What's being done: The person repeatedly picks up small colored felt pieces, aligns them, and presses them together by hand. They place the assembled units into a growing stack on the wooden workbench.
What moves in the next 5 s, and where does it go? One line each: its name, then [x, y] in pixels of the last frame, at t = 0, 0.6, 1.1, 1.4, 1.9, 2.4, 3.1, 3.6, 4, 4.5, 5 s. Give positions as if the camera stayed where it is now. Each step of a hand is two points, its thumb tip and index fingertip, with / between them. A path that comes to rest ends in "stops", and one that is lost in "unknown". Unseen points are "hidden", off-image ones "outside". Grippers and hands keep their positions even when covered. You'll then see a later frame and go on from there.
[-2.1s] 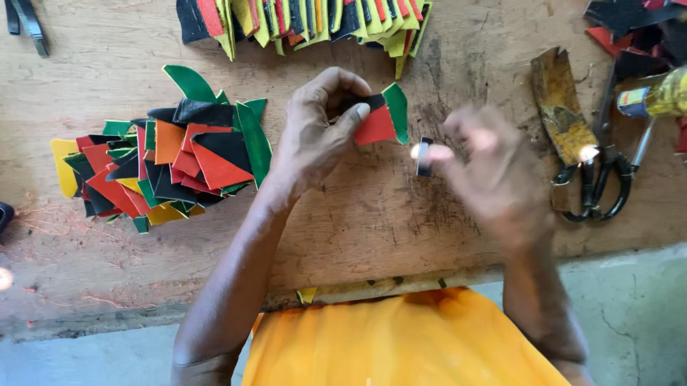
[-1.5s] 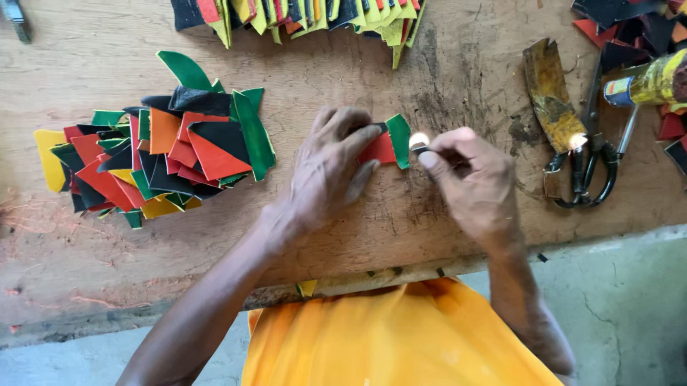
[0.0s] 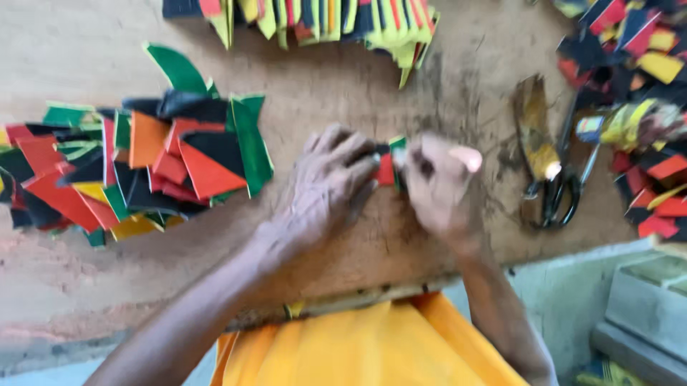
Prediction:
green, red and black felt patch: [389, 164] [387, 143] [388, 158] [389, 147] [390, 161] [387, 144] [386, 139] [381, 144] [386, 146] [385, 141] [379, 132]
small black rubbing block: hidden hidden hidden hidden hidden [408, 105] [399, 183] hidden hidden hidden hidden
left hand: [372, 178]/[379, 155] [370, 175]/[375, 153] [372, 183]/[378, 161] [371, 181]/[380, 162] [372, 183]/[377, 165] [374, 183]/[370, 162] [359, 153]/[364, 117] [367, 161]/[367, 136] [365, 157]/[368, 131] stops
right hand: [388, 134]/[401, 137] [398, 150]/[409, 151] [395, 166]/[408, 168] [400, 166]/[412, 170] [391, 135]/[400, 139] [406, 86]/[421, 96] [394, 166]/[404, 167] [379, 155]/[393, 158] [387, 163]/[399, 164] [384, 155]/[393, 158] [385, 158]/[399, 151]

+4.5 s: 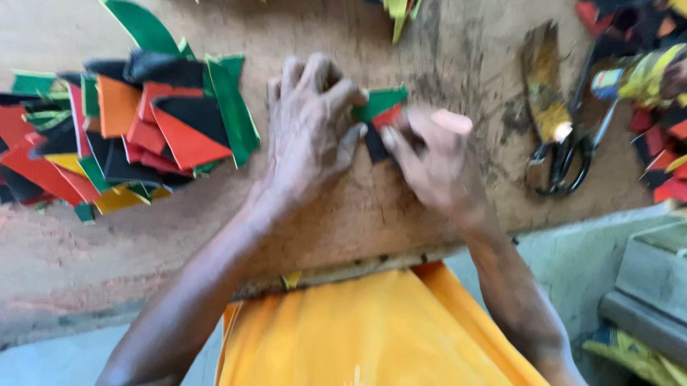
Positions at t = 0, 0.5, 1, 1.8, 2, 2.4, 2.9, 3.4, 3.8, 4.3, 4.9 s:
green, red and black felt patch: [382, 118] [375, 108] [373, 111] [379, 122] [379, 119] [384, 94] [364, 72] [374, 102] [369, 87] [434, 38] [208, 97]
small black rubbing block: hidden hidden hidden [399, 164] [418, 104] hidden hidden hidden hidden [435, 111] [435, 111]
left hand: [363, 138]/[363, 108] [361, 134]/[360, 104] [357, 136]/[360, 104] [354, 131]/[357, 96] [366, 132]/[354, 90] [354, 107]/[344, 83] [334, 83]/[315, 62] [339, 95]/[323, 62] [325, 66]/[314, 31] [358, 114]/[360, 89] [345, 152]/[354, 131]
right hand: [381, 134]/[391, 136] [381, 135]/[395, 128] [376, 130]/[390, 127] [404, 163]/[413, 163] [422, 104]/[425, 101] [370, 109]/[383, 82] [384, 94]/[399, 66] [382, 64]/[378, 49] [387, 94]/[374, 81] [425, 48]/[451, 41] [249, 133]/[226, 99]

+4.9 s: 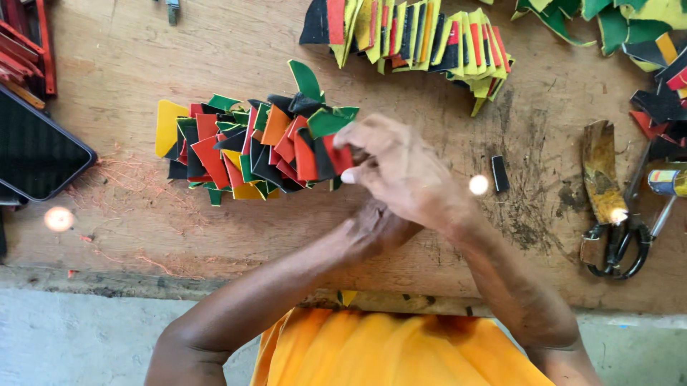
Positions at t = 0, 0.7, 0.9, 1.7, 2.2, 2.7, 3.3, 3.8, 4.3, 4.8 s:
red felt piece with dark stripe: hidden hidden hidden [582, 78] [465, 104] [441, 110] [431, 102] [414, 114] stops
green felt piece with yellow backing: hidden hidden hidden [606, 71] [469, 125] [446, 130] [499, 117] [454, 130] [452, 124] [450, 124]
left hand: [410, 203]/[421, 187] [466, 168]/[490, 128] [496, 131]/[526, 53] [513, 148]/[536, 65] [455, 108]/[458, 77] [423, 121]/[425, 95] [426, 115]/[422, 95] [424, 119]/[425, 102] [421, 114]/[425, 97] [419, 113]/[423, 98]
right hand: [348, 169]/[339, 144] [517, 96]/[529, 82] [509, 97]/[532, 73] [590, 90]/[629, 76] [472, 123]/[477, 105] [436, 132]/[441, 111] [514, 115]/[520, 101] [463, 127]/[467, 104] [455, 138]/[465, 100] [451, 141]/[462, 101]

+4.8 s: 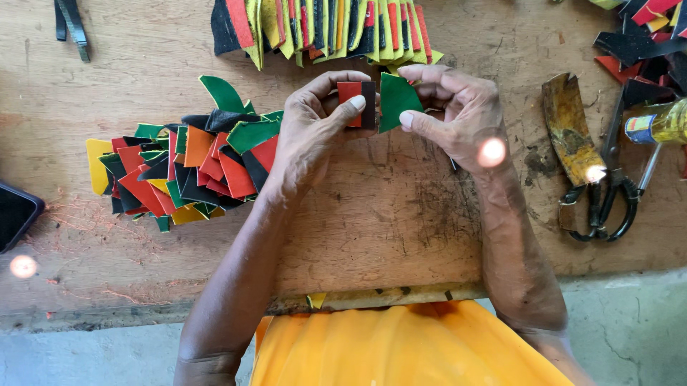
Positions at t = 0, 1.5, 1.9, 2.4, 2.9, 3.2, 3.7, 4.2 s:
red felt piece with dark stripe: [356, 104] [356, 106] [356, 107] [356, 100] [357, 104] [357, 106] [368, 124] [369, 135]
green felt piece with yellow backing: [398, 102] [392, 106] [395, 106] [395, 102] [395, 106] [393, 109] [403, 132] [406, 137]
left hand: [362, 97]/[365, 79] [368, 105]/[366, 82] [368, 106]/[365, 82] [366, 96]/[363, 76] [369, 100]/[367, 79] [369, 103]/[367, 82] [379, 118]/[381, 108] [377, 122]/[385, 117]
right hand: [403, 120]/[406, 75] [402, 115]/[404, 80] [446, 75]/[407, 63] [397, 100]/[406, 68] [397, 105]/[406, 73] [395, 108]/[401, 78] [399, 109]/[397, 97] [398, 108]/[393, 102]

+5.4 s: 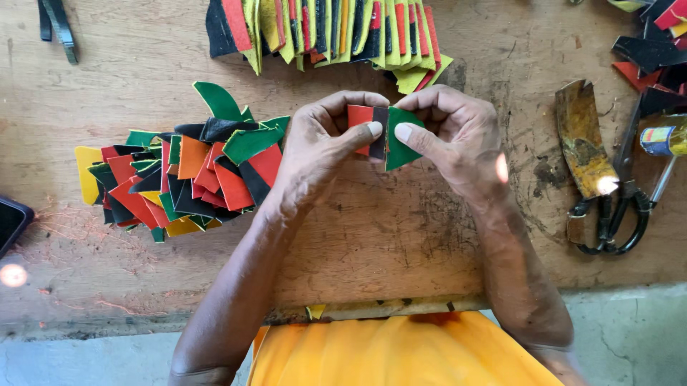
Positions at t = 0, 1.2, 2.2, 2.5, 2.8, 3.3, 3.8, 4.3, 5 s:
red felt piece with dark stripe: [367, 130] [370, 116] [366, 115] [364, 115] [364, 112] [367, 107] [371, 109] [374, 105] [372, 114]
green felt piece with yellow backing: [403, 137] [409, 122] [406, 119] [405, 118] [405, 115] [407, 113] [409, 117] [413, 110] [411, 120]
left hand: [379, 123]/[382, 103] [376, 125]/[373, 100] [378, 131]/[373, 94] [377, 131]/[374, 88] [377, 135]/[369, 86] [375, 127]/[374, 102] [382, 128]/[388, 107] [383, 129]/[382, 104] [381, 118]/[378, 95]
right hand: [402, 126]/[399, 106] [402, 124]/[401, 102] [392, 141]/[389, 93] [393, 141]/[390, 92] [392, 139]/[389, 89] [391, 131]/[394, 113] [391, 131]/[394, 120] [398, 128]/[398, 110] [401, 117]/[396, 116]

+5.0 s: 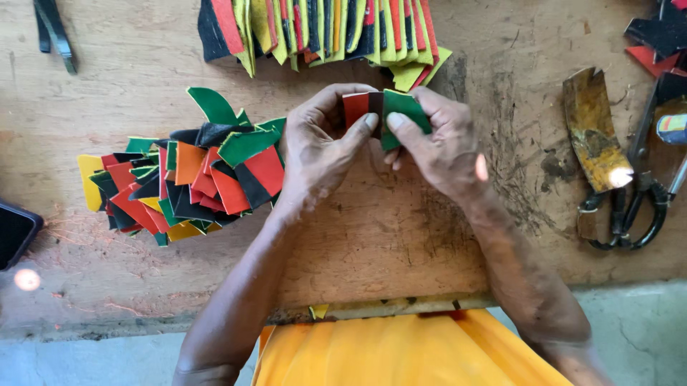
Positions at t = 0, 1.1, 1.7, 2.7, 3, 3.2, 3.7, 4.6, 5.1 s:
red felt piece with dark stripe: [363, 112] [390, 155] [393, 153] [387, 157] [385, 149] [387, 155] [390, 160] [390, 156] [387, 147]
green felt piece with yellow backing: [404, 117] [424, 152] [420, 169] [407, 151] [404, 149] [408, 149] [417, 160] [414, 150] [407, 148]
left hand: [372, 116]/[369, 92] [384, 160]/[377, 128] [394, 184]/[391, 172] [385, 176]/[383, 166] [387, 175]/[383, 166] [386, 177]/[389, 164] [390, 180]/[386, 169] stops
right hand: [392, 114]/[388, 113] [459, 153]/[469, 144] [409, 146]/[415, 146] [409, 149]/[415, 142] [409, 152]/[414, 147] [406, 153]/[413, 146] [429, 171]/[429, 165] [412, 159]/[419, 155] [405, 143]/[414, 139]

